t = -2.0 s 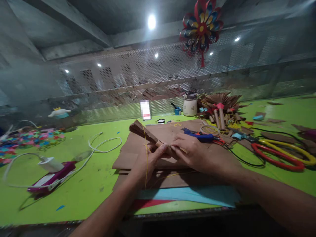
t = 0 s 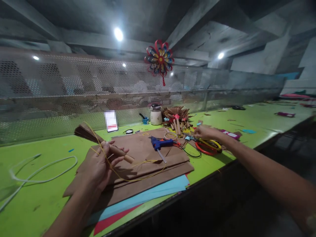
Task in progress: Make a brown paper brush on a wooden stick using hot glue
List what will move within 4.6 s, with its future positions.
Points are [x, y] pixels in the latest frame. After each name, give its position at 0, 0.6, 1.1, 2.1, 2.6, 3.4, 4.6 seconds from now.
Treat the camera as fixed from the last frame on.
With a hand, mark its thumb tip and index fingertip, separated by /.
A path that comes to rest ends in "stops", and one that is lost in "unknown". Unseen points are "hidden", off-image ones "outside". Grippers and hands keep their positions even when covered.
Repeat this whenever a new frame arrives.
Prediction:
brown paper brush on wooden stick with yellow string: [105, 144] [102, 147] [104, 145] [101, 143] [97, 143] [97, 143] [101, 144]
large scissors with red and yellow handles: [198, 140] [199, 130] [169, 147] [158, 168] [153, 168] [151, 168] [148, 168]
left hand: [111, 145]/[116, 144] [107, 146]/[110, 145] [108, 146]/[111, 143] [107, 145]/[111, 143] [104, 145]/[110, 142] [106, 146]/[110, 144] [109, 146]/[112, 145]
right hand: [196, 137]/[196, 138] [201, 137]/[197, 134] [172, 157]/[171, 156] [161, 176]/[160, 175] [157, 182]/[154, 169] [153, 178]/[151, 168] [150, 175]/[148, 168]

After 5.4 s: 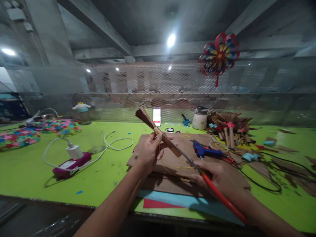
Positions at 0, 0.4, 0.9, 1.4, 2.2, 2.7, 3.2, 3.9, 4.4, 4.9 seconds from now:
brown paper brush on wooden stick with yellow string: [158, 132] [158, 132] [159, 132] [158, 132] [160, 130] [161, 133] [162, 134] [156, 131] [160, 133] [164, 136]
large scissors with red and yellow handles: [197, 167] [198, 166] [198, 167] [198, 166] [198, 168] [199, 166] [200, 170] [203, 170] [238, 153] [245, 156]
left hand: [163, 134]/[165, 135] [163, 134]/[164, 135] [164, 134]/[165, 136] [164, 135]/[165, 135] [167, 136]/[167, 136] [167, 137]/[167, 137] [168, 138]/[169, 138] [164, 135]/[166, 136] [163, 136]/[167, 137] [168, 139]/[172, 136]
right hand: [194, 173]/[191, 166] [194, 173]/[192, 165] [193, 172]/[191, 164] [191, 174]/[193, 169] [193, 176]/[192, 169] [198, 174]/[201, 187] [194, 178]/[194, 175] [198, 179]/[197, 186] [238, 158]/[233, 150] [238, 155]/[234, 151]

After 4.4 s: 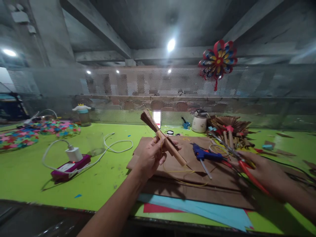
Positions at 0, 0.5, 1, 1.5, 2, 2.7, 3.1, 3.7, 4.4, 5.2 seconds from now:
brown paper brush on wooden stick with yellow string: [161, 136] [165, 139] [168, 141] [162, 137] [167, 136] [168, 130] [182, 125] [185, 128] [163, 151] [147, 159]
large scissors with red and yellow handles: [238, 157] [244, 160] [248, 164] stops
small brown paper scrap: hidden [174, 154] [177, 155] [234, 164] hidden hidden hidden hidden hidden hidden
left hand: [164, 139]/[168, 140] [169, 142]/[173, 139] [171, 144]/[176, 141] [166, 139]/[167, 138] [171, 138]/[173, 136] [177, 144]/[169, 140] [189, 159]/[187, 159] [194, 168]/[194, 166] [150, 134]/[162, 127] [146, 166]/[143, 165]
right hand: [238, 161]/[233, 153] [238, 158]/[234, 155] [185, 153]/[182, 165] [247, 168]/[242, 166] [263, 175]/[253, 163] [182, 145]/[178, 155] [188, 139]/[183, 144] [192, 141]/[186, 144] [185, 160]/[183, 172] unknown

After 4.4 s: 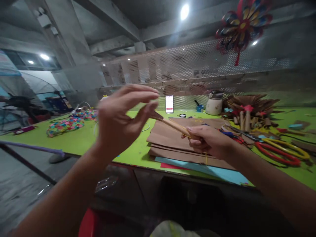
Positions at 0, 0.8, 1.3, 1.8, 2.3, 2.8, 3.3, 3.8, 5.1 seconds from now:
brown paper brush on wooden stick with yellow string: [171, 124] [160, 133] [169, 124] [167, 130] [159, 128] [166, 118] [203, 85] [183, 132] [174, 144]
brown paper sheet: [174, 134] [174, 134] [174, 134] [167, 131] [170, 129] [174, 132] [177, 126] [176, 124] [174, 126]
left hand: [158, 105]/[166, 100] [160, 137]/[158, 137] [167, 128]/[168, 128] [166, 133]/[164, 134] [163, 129]/[162, 134] [169, 119]/[168, 120] [205, 90]/[203, 93] [183, 134]/[181, 136] [177, 143]/[178, 144]

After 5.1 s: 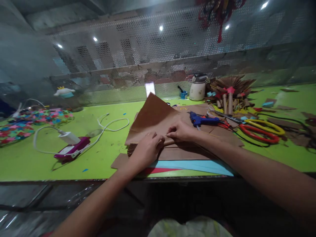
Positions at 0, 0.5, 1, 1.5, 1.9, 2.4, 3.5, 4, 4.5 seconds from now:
brown paper brush on wooden stick with yellow string: [159, 143] [161, 145] [161, 148] [162, 147] [162, 146] [163, 144] [162, 130] [154, 123] hidden
brown paper sheet: [156, 122] [156, 121] [158, 123] [159, 125] [160, 128] [156, 123] [169, 120] [165, 130] [165, 130]
left hand: [162, 142]/[163, 143] [166, 145]/[164, 145] [167, 148]/[166, 148] [169, 146]/[165, 148] [169, 145]/[163, 147] [166, 143]/[164, 145] [160, 132]/[160, 133] [164, 127]/[165, 127] unknown
right hand: [168, 135]/[168, 137] [172, 137]/[171, 139] [174, 148]/[174, 145] [172, 145]/[174, 144] [173, 144]/[173, 148] [174, 140]/[170, 140] [173, 135]/[170, 132] unknown

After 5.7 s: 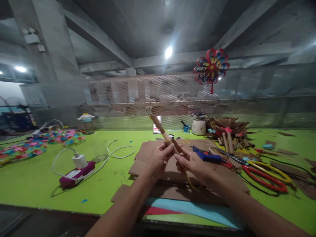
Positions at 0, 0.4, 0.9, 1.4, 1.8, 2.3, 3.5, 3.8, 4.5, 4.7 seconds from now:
brown paper brush on wooden stick with yellow string: [166, 137] [168, 137] [170, 135] [169, 136] [168, 137] [169, 138] [176, 143] stops
blue hot glue gun: [206, 157] [206, 157] [206, 157] [206, 157] [204, 154] hidden [204, 143] stops
left hand: [175, 146]/[176, 142] [175, 146]/[175, 142] [176, 146]/[178, 142] [176, 148]/[178, 145] [172, 145]/[174, 143] [173, 147]/[175, 145] [178, 152]/[181, 148] stops
right hand: [176, 155]/[172, 153] [175, 155]/[171, 154] [176, 153]/[171, 153] [175, 154]/[170, 156] [211, 157]/[208, 155] unknown

